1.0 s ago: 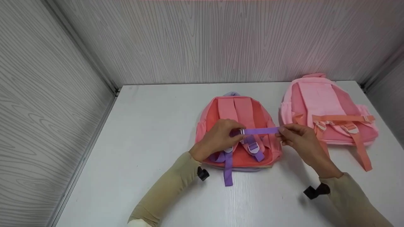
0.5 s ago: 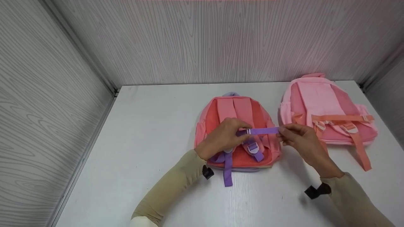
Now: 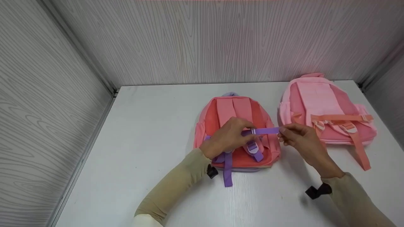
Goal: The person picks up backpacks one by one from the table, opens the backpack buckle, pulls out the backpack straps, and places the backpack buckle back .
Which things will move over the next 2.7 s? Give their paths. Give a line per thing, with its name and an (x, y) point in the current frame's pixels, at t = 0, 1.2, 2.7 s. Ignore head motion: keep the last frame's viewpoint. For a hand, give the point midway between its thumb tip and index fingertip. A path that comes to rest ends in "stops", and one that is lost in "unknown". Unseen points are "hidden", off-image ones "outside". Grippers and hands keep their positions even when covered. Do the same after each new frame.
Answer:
white slider buckle: (253, 131) (269, 132) (271, 136)
purple backpack chest strap: (264, 131) (274, 132) (275, 137)
left hand: (256, 132) (272, 132) (272, 135)

